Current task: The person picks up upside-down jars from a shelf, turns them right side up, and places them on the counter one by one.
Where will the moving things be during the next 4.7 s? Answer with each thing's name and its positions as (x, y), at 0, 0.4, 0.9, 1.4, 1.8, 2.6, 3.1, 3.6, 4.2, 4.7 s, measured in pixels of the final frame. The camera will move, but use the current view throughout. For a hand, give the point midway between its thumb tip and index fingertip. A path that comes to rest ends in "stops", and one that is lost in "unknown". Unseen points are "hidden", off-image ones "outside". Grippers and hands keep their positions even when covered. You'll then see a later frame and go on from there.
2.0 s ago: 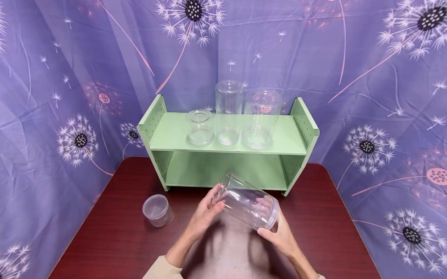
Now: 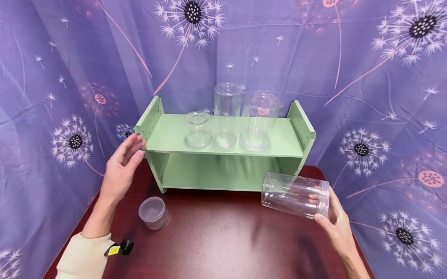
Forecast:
tall clear plastic jar with lid: (295, 195) (307, 195) (319, 191) (327, 191) (326, 193) (315, 198) (305, 206) (299, 213) (297, 215) (297, 217)
left hand: (142, 142) (132, 126) (141, 120) (146, 120) stops
right hand: (323, 199) (335, 197) (351, 192) (356, 190) (348, 189) (328, 191) (315, 198) (308, 203) (305, 207) (305, 208)

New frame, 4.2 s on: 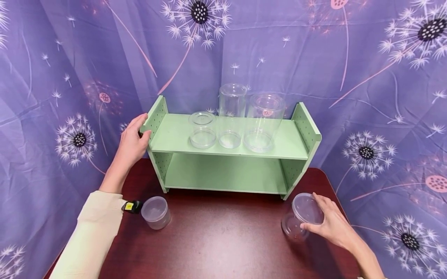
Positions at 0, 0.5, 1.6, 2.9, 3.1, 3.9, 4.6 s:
right hand: (309, 210) (309, 211) (323, 189) (305, 110) (293, 108) (276, 103) (273, 104)

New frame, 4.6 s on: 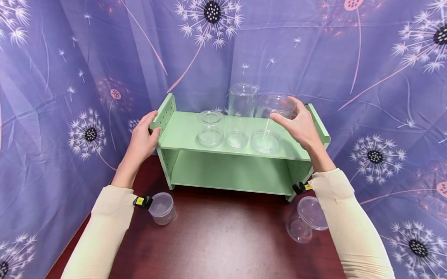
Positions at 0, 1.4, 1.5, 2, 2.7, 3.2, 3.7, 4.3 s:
wide clear plastic jar with lid: (271, 123) (316, 136) (319, 139) (332, 156) (328, 175) (312, 187) (297, 191) (287, 192)
left hand: (160, 119) (160, 117) (160, 117) (160, 118) (161, 117) (160, 117) (151, 120) (168, 148)
right hand: (283, 105) (333, 121) (338, 124) (353, 145) (350, 165) (333, 178) (320, 184) (310, 187)

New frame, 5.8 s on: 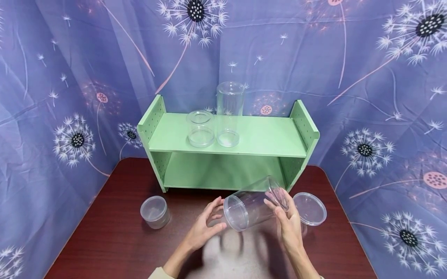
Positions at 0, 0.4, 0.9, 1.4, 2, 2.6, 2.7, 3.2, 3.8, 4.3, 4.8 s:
wide clear plastic jar with lid: (255, 204) (248, 207) (245, 208) (240, 207) (233, 205) (218, 199) (218, 199) (213, 198) (205, 199) (201, 199) (198, 195)
left hand: (225, 210) (228, 214) (228, 214) (224, 210) (212, 203) (197, 199) (196, 199) (190, 196) (185, 192) (184, 191) (185, 183)
right hand: (280, 196) (274, 200) (271, 201) (266, 202) (270, 200) (291, 180) (298, 174) (334, 144) (323, 127) (314, 128) (314, 128)

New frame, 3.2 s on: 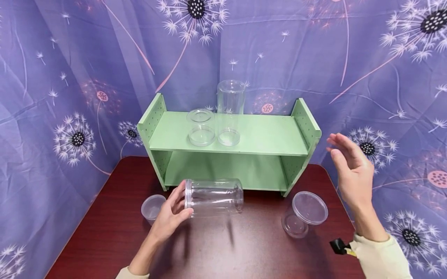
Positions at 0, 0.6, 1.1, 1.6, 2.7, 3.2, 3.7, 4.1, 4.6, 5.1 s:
wide clear plastic jar with lid: (214, 198) (206, 199) (202, 198) (198, 194) (188, 202) (186, 204) stops
left hand: (191, 195) (186, 192) (185, 190) (186, 182) (188, 188) (187, 193) (188, 196) (189, 197) (189, 196) (186, 185)
right hand: (336, 143) (325, 126) (316, 126) stops

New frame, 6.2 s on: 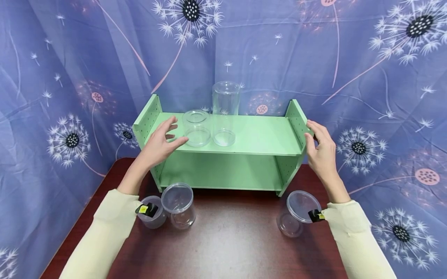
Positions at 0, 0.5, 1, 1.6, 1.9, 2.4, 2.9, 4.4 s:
short clear plastic jar with lid: (197, 128) (197, 128) (197, 129) (196, 128) (196, 128) (189, 131) (183, 137) (195, 184)
left hand: (184, 126) (189, 118) (194, 117) (197, 116) (197, 117) (190, 119) (182, 124) (191, 175)

